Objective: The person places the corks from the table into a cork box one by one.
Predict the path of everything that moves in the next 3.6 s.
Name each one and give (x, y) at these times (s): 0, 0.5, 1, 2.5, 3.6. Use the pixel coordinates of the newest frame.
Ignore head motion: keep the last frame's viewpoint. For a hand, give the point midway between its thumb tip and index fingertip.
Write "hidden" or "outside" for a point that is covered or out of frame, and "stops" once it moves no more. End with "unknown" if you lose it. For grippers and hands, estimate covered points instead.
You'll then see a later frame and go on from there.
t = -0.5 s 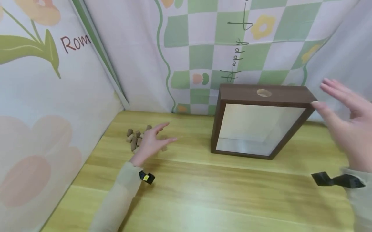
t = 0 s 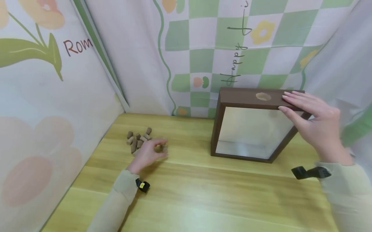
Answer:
tan wine cork: (158, 149) (158, 149) (157, 145) (180, 132) (247, 86)
left hand: (175, 147) (171, 149) (168, 145) (187, 130) (252, 85)

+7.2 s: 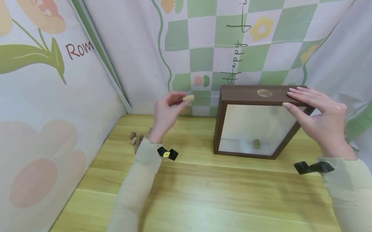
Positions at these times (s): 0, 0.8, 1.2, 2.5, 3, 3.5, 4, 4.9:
pale wine cork: (188, 99) (257, 82) (263, 90) (259, 151) stops
left hand: (195, 98) (262, 80) (273, 87) (199, 80) (156, 108) (147, 142) (148, 155) (151, 147)

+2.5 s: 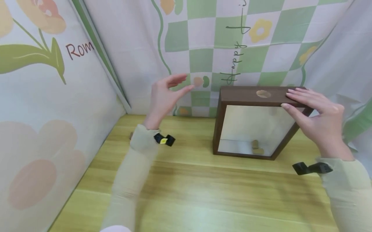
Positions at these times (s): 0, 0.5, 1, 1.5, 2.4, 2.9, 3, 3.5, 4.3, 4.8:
pale wine cork: (140, 153) (140, 153) (140, 153) (141, 152) (143, 146) (161, 133) (166, 130) (189, 110) (234, 80) (260, 81)
left hand: (199, 81) (156, 109) (147, 142) (147, 155) (150, 148) (167, 132) (171, 129) (194, 110) (237, 80) (265, 79)

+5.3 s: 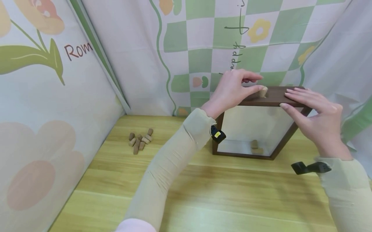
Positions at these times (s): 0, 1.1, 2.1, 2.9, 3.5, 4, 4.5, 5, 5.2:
pale wine cork: (263, 92) (234, 148) stops
brown wine cork: (136, 150) (136, 150) (136, 150) (135, 149) (135, 147) (136, 142) (153, 133) (178, 115) (188, 107)
left hand: (271, 83) (192, 92) (144, 141) (143, 148) (141, 148) (141, 142) (160, 133) (184, 115) (193, 107)

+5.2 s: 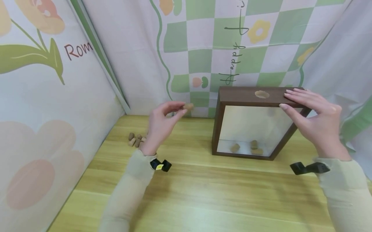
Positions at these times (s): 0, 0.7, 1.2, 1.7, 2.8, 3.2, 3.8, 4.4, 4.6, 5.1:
brown wine cork: (188, 107) (233, 81) (261, 81) (261, 95) (266, 149) stops
dark brown wine cork: (131, 136) (131, 136) (131, 136) (131, 136) (131, 136) (131, 136) (131, 136) (131, 136) (131, 136) (129, 127)
left hand: (193, 107) (238, 80) (266, 78) (272, 84) (193, 102) (154, 113) (136, 129) (138, 135) (138, 135) (137, 126)

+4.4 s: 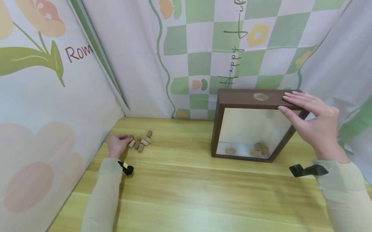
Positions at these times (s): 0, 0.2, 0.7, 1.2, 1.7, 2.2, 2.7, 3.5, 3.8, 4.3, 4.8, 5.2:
dark brown wine cork: (130, 138) (131, 138) (128, 129) (137, 119) (160, 108) (183, 100) (210, 90) (253, 80) (261, 92) (262, 142) stops
left hand: (137, 137) (137, 136) (136, 128) (146, 118) (165, 108) (189, 100) (214, 91) (258, 79) (267, 86) (265, 84) (230, 82) (190, 93)

